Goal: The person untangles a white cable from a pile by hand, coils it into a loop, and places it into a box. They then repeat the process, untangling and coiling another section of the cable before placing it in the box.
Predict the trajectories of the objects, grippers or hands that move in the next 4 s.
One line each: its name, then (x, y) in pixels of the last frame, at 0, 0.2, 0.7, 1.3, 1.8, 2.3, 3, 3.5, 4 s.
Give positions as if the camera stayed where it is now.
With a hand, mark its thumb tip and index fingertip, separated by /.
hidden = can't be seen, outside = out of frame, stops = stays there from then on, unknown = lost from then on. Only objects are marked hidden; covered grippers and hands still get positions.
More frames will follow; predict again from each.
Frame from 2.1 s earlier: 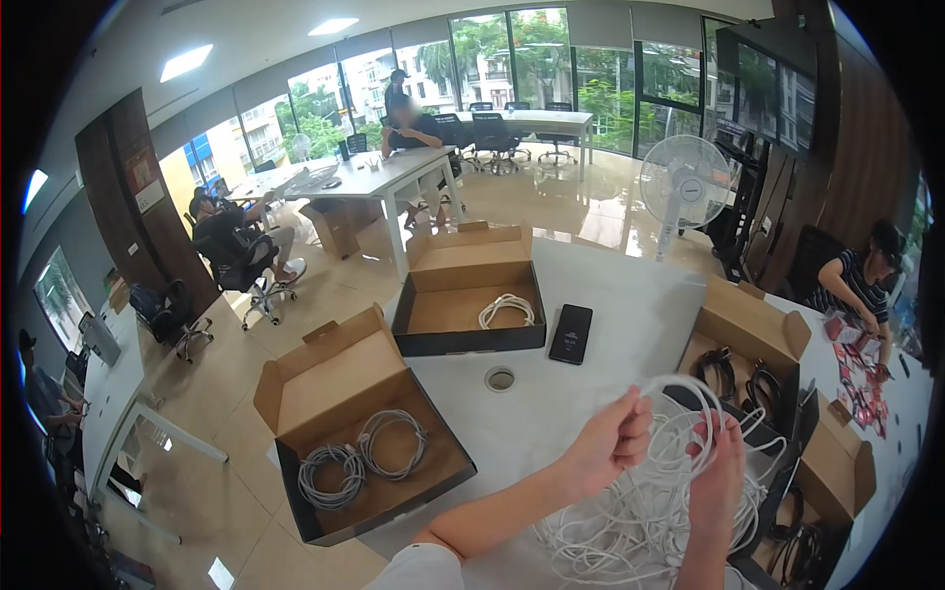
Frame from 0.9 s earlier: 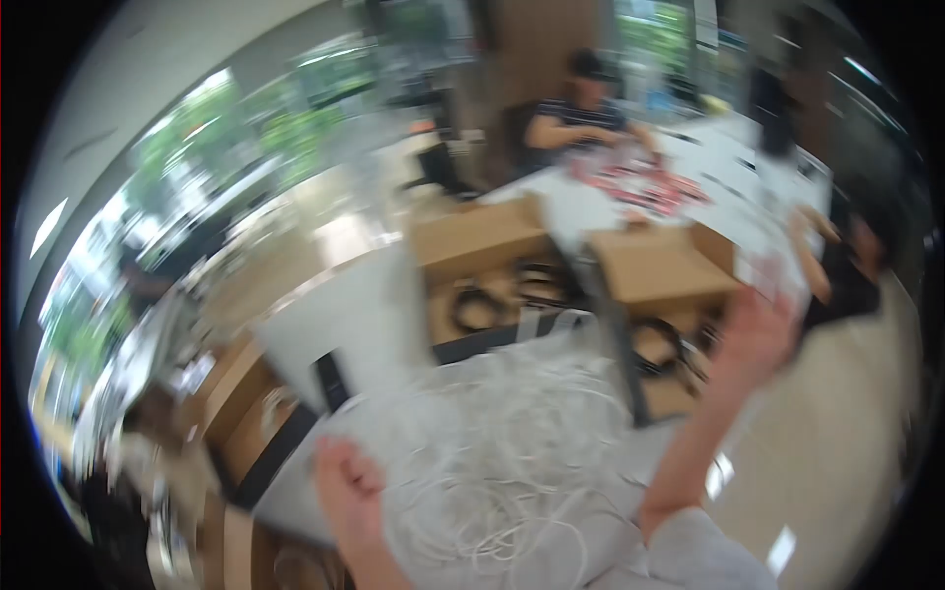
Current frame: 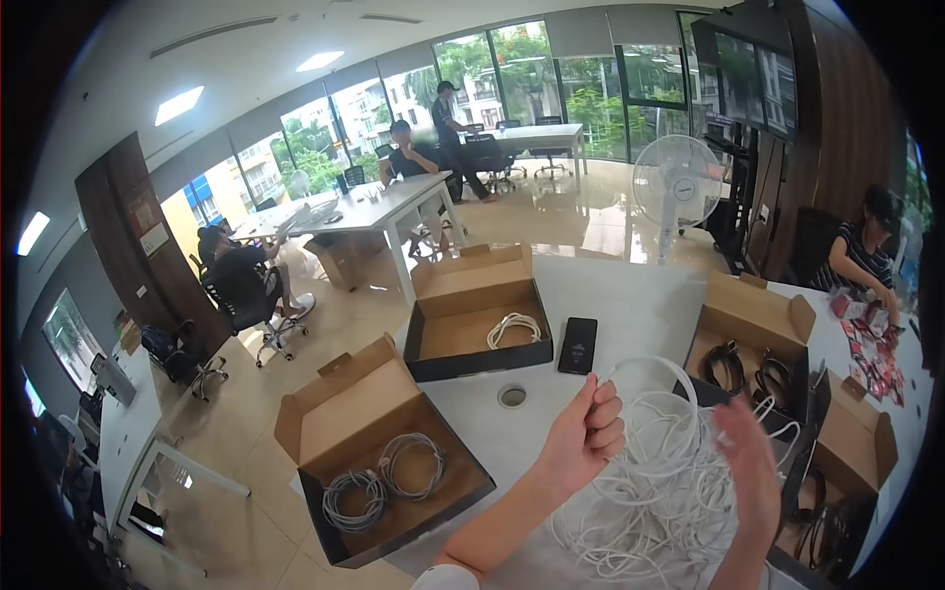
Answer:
white cable: (653, 413) (666, 424) (691, 431) (699, 464) (624, 390) (663, 410) (690, 428) (682, 430) (689, 440)
left hand: (593, 374)/(598, 404) (608, 386)/(612, 416) (647, 408)/(649, 442) (677, 446)/(669, 468) (566, 375)/(581, 400) (612, 383)/(618, 407) (657, 409)/(655, 434) (654, 411)/(649, 443) (679, 428)/(679, 451)
right hand: (756, 431)/(743, 403) (734, 434)/(705, 414) (750, 438)/(741, 405) (725, 459)/(740, 433) (699, 442)/(687, 438) (705, 428)/(696, 414) (720, 435)/(711, 406) (719, 437)/(711, 427) (712, 443)/(707, 423)

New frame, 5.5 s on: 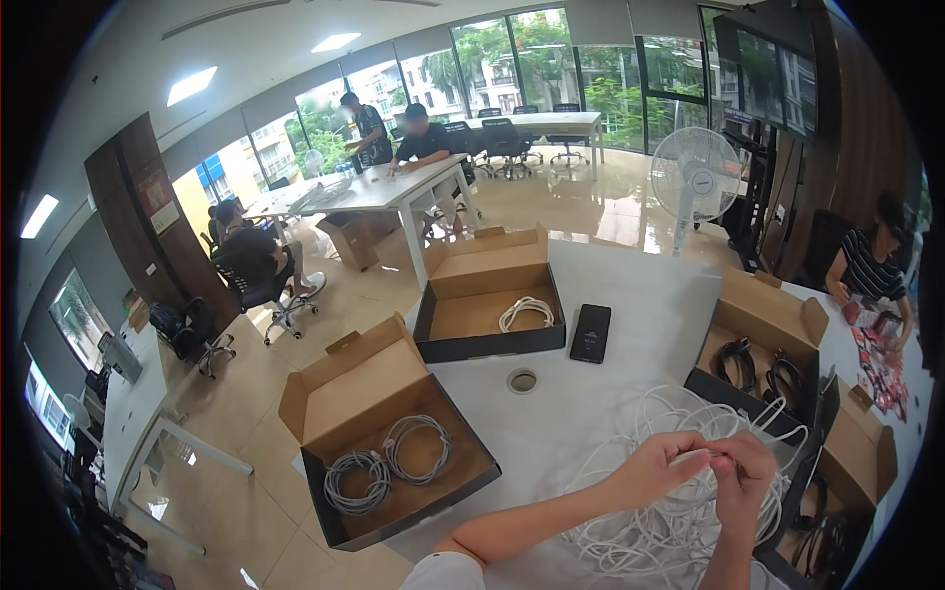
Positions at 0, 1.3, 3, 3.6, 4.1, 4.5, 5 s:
white cable: (706, 457) (655, 393) hidden (782, 480) (738, 445) (726, 478) (734, 475)
left hand: (707, 456)/(711, 461) (605, 369)/(613, 399) unknown
right hand: (709, 459)/(713, 446) (682, 454)/(662, 445) unknown

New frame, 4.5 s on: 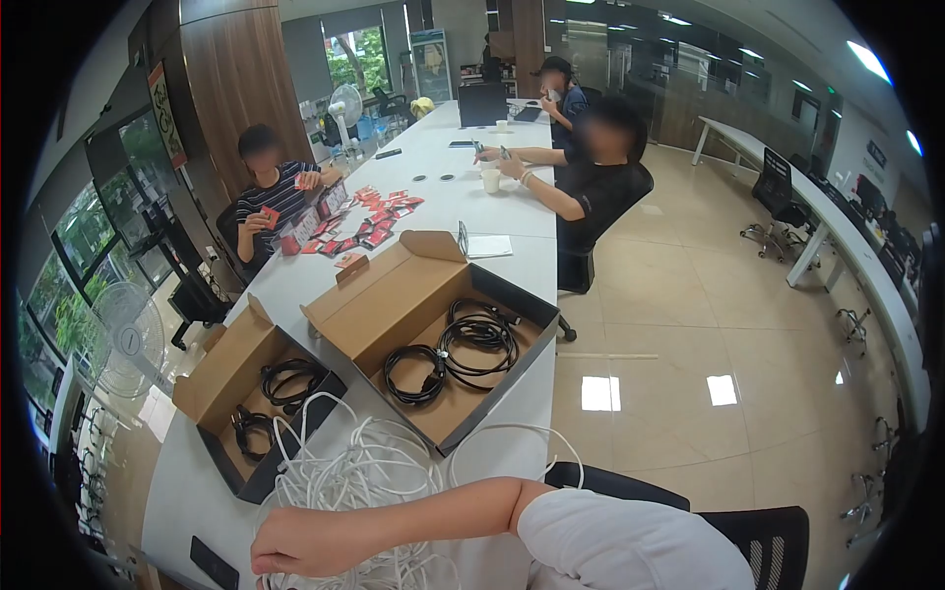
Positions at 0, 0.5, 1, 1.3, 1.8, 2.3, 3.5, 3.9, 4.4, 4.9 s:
white cable: (288, 581) (280, 582) (257, 581) (252, 580) outside outside outside outside outside outside
left hand: (271, 585)/(274, 573) (266, 587)/(276, 585) outside/(269, 575) (249, 586)/(272, 584) outside outside outside outside outside outside
right hand: (263, 567)/(280, 567) (252, 566)/(252, 561) (257, 586)/(245, 575) (260, 587)/(237, 579) (266, 586)/(243, 587) outside outside outside (230, 558)/(226, 565) (251, 582)/(246, 577)

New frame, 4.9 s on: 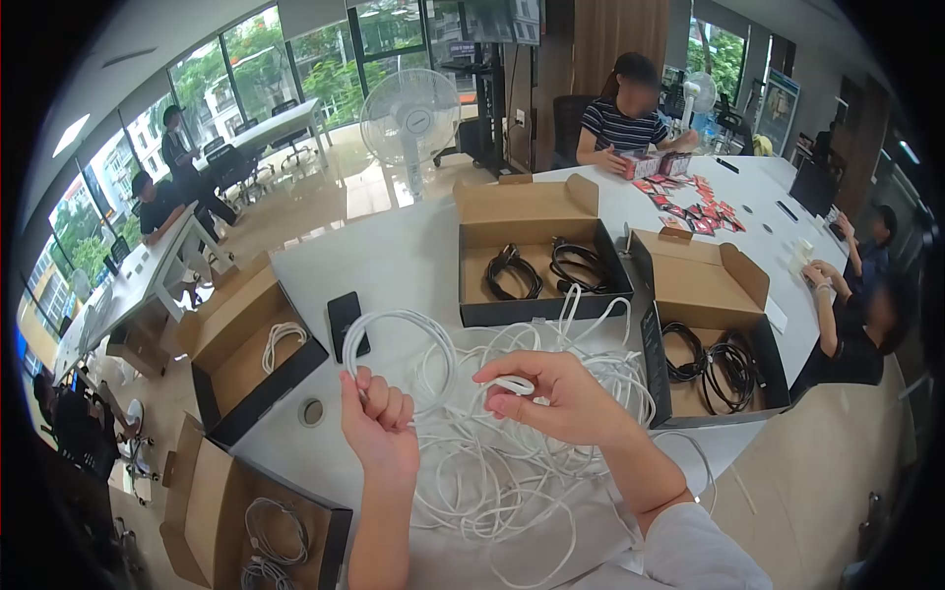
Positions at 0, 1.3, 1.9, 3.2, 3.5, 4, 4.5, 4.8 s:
white cable: (400, 363) (472, 378) (466, 386) (450, 396) (477, 423) (535, 418) (511, 417) (522, 415)
left hand: (340, 371)/(364, 389) (371, 388)/(394, 415) (378, 382)/(404, 406) (368, 434)/(419, 460) (395, 488)/(446, 488) (563, 496)/(541, 488) (559, 480)/(538, 476) (560, 480)/(544, 475)
right hand: (495, 396)/(489, 386) (516, 400)/(514, 389) (532, 449)/(530, 420) (521, 424)/(526, 403) (532, 408)/(545, 348) (490, 381)/(499, 364) (479, 367)/(494, 374) (487, 365)/(514, 384)

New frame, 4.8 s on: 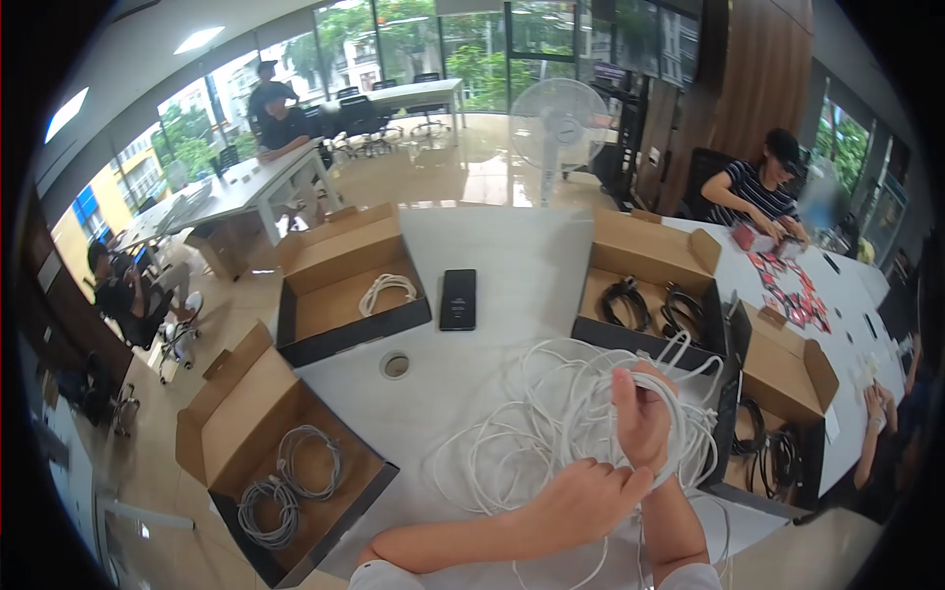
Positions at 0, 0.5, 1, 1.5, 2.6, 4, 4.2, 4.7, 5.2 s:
white cable: (628, 428) (613, 416) (611, 440) (568, 468) (428, 509) (307, 286) (320, 315) stops
left hand: (635, 497)/(625, 488) (597, 491)/(588, 473) (542, 484)/(569, 500) (564, 531)/(561, 509) (411, 545)/(414, 535) (397, 547)/(395, 534) (395, 545)/(394, 534) (408, 542)/(410, 534) (430, 533)/(432, 520)
right hand: (615, 374)/(629, 398) (631, 387)/(626, 396) (668, 460)/(633, 444) (567, 428)/(565, 418) (434, 501)/(433, 486) (311, 318)/(310, 308) (320, 341)/(320, 331) (388, 331)/(390, 311) (592, 394)/(590, 364)

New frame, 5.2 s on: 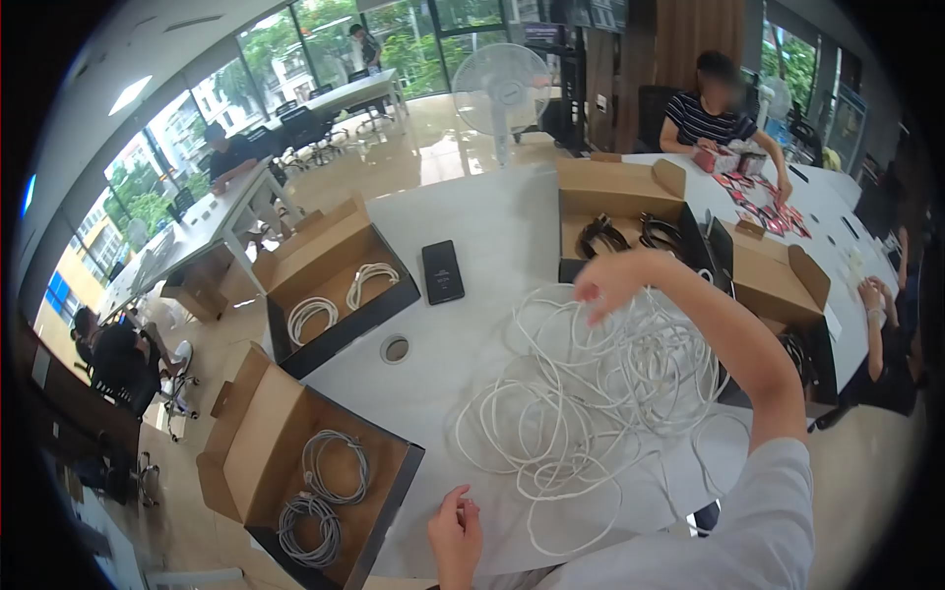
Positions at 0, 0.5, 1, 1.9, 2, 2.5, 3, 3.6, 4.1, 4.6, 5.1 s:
white cable: hidden (635, 356) (631, 174) (432, 309) (418, 305) (460, 321) (647, 190) (635, 234) (627, 247) (520, 309) (531, 288)
left hand: (472, 505)/(470, 491) (542, 473)/(543, 453) (545, 476)/(548, 455) (395, 392)/(393, 376) (345, 396)/(367, 391) (259, 396)/(281, 385) (463, 322)/(440, 299) (587, 345)/(575, 331) (466, 300)/(466, 298) (405, 392)/(407, 391) (485, 343)/(489, 288)
right hand: (594, 327)/(584, 300) (642, 375)/(629, 352) (704, 149)/(673, 116) (458, 308)/(445, 307) (474, 284)/(462, 285) (514, 329)/(522, 320) (647, 176)/(622, 174) (656, 209)/(635, 202) (632, 216)/(614, 216) (566, 292)/(555, 282) (559, 309)/(537, 297)

